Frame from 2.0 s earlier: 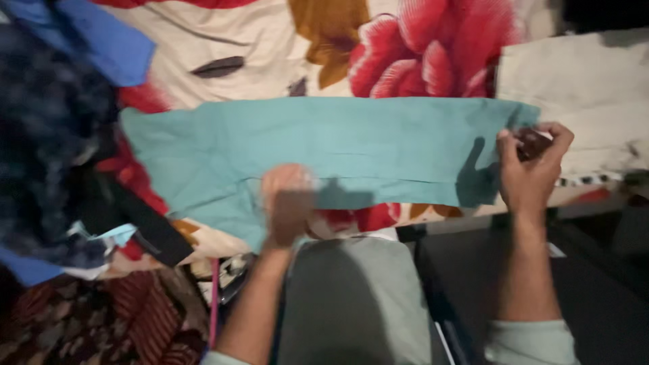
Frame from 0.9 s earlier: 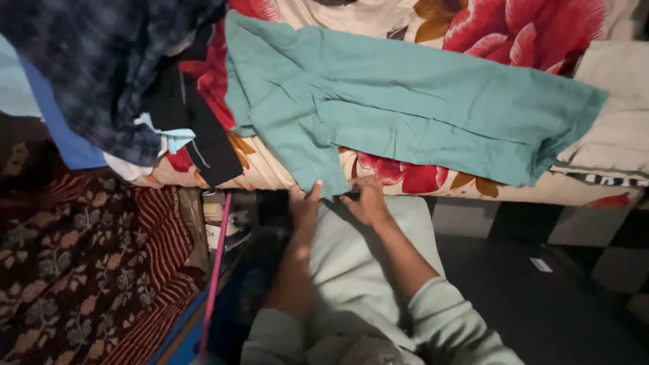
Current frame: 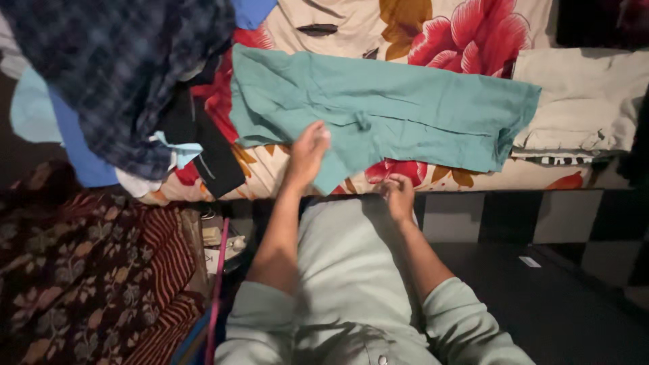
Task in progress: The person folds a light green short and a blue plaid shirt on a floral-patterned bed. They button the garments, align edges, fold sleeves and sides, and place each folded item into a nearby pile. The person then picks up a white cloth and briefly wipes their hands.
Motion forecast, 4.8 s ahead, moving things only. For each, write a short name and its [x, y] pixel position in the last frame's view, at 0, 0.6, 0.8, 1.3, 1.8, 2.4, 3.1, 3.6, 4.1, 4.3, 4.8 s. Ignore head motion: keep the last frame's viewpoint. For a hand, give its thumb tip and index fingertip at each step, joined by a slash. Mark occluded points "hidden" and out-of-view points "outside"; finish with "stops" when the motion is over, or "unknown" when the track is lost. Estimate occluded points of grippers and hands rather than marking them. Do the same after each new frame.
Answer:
light green button shirt: [375, 112] [391, 97] [387, 86] [391, 77] [386, 90] [365, 119] [431, 94] [470, 72] [427, 80] [413, 82] [414, 72]
left hand: [326, 137]/[323, 124] [386, 175]/[384, 164] [318, 116]/[301, 85] [305, 72]/[303, 72] [288, 100]/[280, 94] [256, 149]/[261, 145] [382, 140]/[376, 119] [430, 86]/[409, 66] [369, 89]/[359, 78] [357, 94]/[343, 81] [403, 97]/[399, 78]
right hand: [388, 181]/[390, 175] [412, 169]/[421, 150] [488, 122]/[482, 124] [512, 105]/[516, 106] [499, 108]/[501, 107] [280, 98]/[284, 81] [437, 126]/[412, 113] [549, 128]/[550, 123] [505, 115]/[510, 110] [486, 105]/[493, 100] [416, 77]/[420, 60]

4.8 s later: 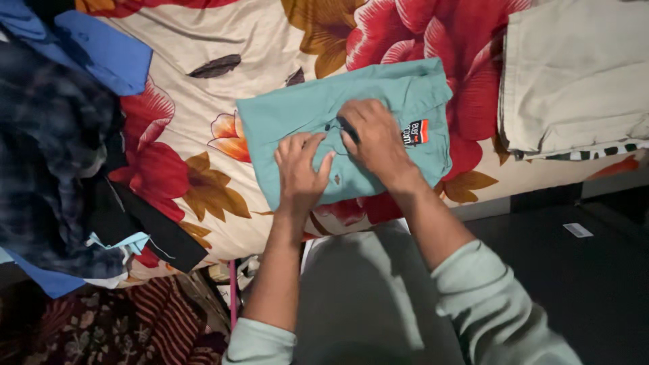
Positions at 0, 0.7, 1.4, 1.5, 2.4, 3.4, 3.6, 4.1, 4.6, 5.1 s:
light green button shirt: [340, 127] [350, 130] [363, 136] [363, 137] [361, 139] [359, 136] [357, 138] [352, 139] stops
left hand: [333, 155]/[324, 136] [325, 166]/[328, 158] [339, 146]/[339, 137] [335, 142]/[338, 138] [338, 145]/[341, 144] [332, 143]/[337, 121] [309, 136]/[317, 121] [296, 158]/[291, 148] [295, 157]/[287, 148] [313, 162]/[313, 145]
right hand: [343, 133]/[342, 115] [342, 159]/[338, 167] [348, 160]/[349, 160] [347, 161]/[347, 156] [352, 162]/[347, 156] [350, 148]/[340, 148] [344, 149]/[339, 156] [348, 173]/[354, 187] [363, 145]/[363, 138] [358, 170]/[354, 166]

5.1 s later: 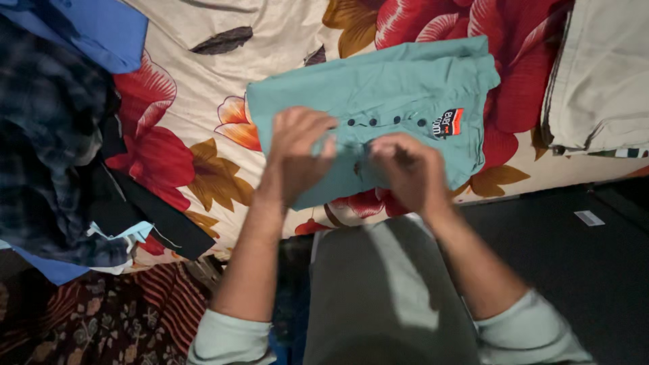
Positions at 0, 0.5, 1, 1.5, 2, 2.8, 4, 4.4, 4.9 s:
left hand: [331, 142]/[333, 123] [347, 158]/[350, 152] [356, 129]/[358, 127] [357, 130]/[357, 130] [354, 126]/[357, 123] [352, 133]/[354, 128] [358, 124]/[355, 123] [358, 116]/[352, 116] [354, 112]/[340, 102]
right hand: [381, 152]/[376, 147] [361, 140]/[356, 146] [366, 145]/[369, 148] [368, 143]/[370, 148] [368, 142]/[369, 144] [361, 144]/[359, 143] [355, 138]/[359, 132] [358, 138]/[359, 132] [351, 133]/[357, 131]

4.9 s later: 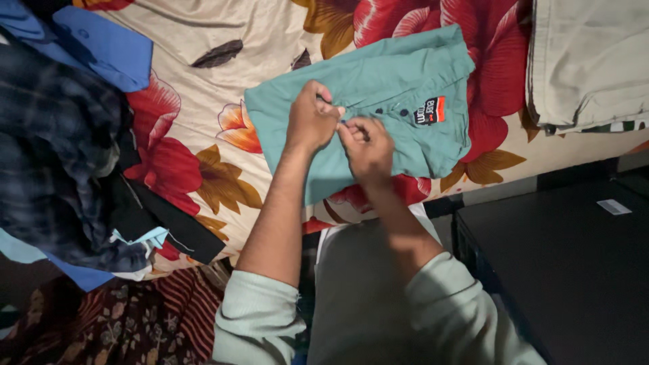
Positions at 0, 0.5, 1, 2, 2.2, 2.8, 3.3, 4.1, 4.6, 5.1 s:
light green button shirt: [360, 106] [359, 109] [354, 112] [350, 113] [345, 115] [348, 132] [372, 144] [509, 141] outside outside
left hand: [341, 110]/[328, 102] [336, 112]/[337, 107] [343, 140]/[339, 108] [334, 138]/[337, 134] [325, 122]/[323, 116] [284, 145]/[236, 129] [282, 177]/[284, 176] [460, 172]/[460, 124] [456, 188]/[500, 169] outside
right hand: [339, 130]/[346, 128] [339, 135]/[350, 122] [348, 131]/[343, 125] [343, 134]/[340, 133] [368, 134]/[366, 117] [398, 144]/[405, 134] [338, 221]/[338, 185] [497, 177]/[495, 167] outside outside

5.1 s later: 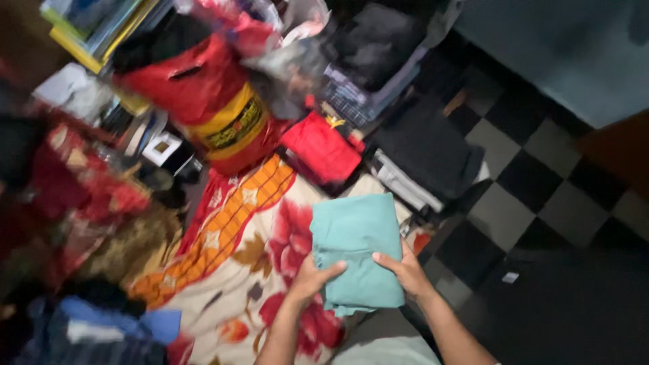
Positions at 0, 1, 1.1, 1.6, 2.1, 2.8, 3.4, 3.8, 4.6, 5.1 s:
light green button shirt: [357, 251] outside outside [433, 58] stops
dark blue plaid shirt: [86, 343] [86, 343] [86, 343] [86, 343] [86, 343] [81, 351] outside outside [325, 355] [311, 293]
left hand: [333, 258]/[332, 243] [349, 28]/[321, 11] [346, 25]/[321, 6] [329, 180]/[333, 174] [245, 309]/[248, 308] [122, 295]/[112, 300] outside outside outside outside
right hand: [376, 252]/[380, 229] [380, 46]/[416, 34] [383, 45]/[419, 32] [335, 179]/[332, 159] [237, 337]/[220, 327] [240, 335]/[237, 326] outside outside [355, 334]/[342, 323] [358, 248]/[359, 240]

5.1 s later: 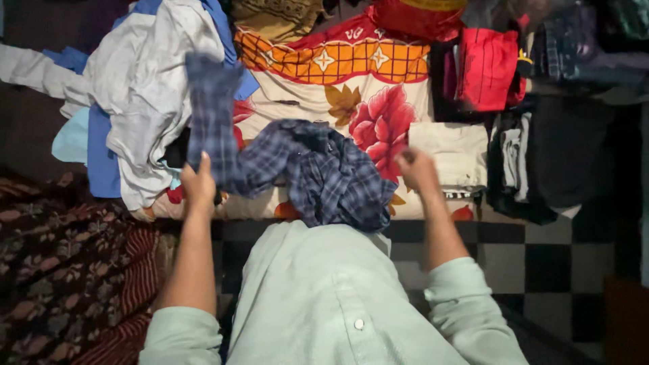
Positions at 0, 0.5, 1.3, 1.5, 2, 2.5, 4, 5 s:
dark blue plaid shirt: [314, 172] [319, 181] [350, 173] [354, 167] [350, 159] [353, 157] [355, 179] [352, 178]
left hand: [204, 150]/[192, 149] [191, 200]/[178, 197] [321, 152]/[321, 136] [311, 134]/[312, 140] [311, 94]/[301, 83] [314, 134]/[339, 115] [369, 164]/[366, 162] [364, 168]/[365, 167]
right hand: [397, 156]/[400, 153] [344, 168]/[351, 158] [449, 132]/[436, 124] [459, 120]/[445, 117] [479, 106]/[470, 99] [425, 125]/[422, 115] [388, 163]/[389, 156] [374, 179]/[377, 170]

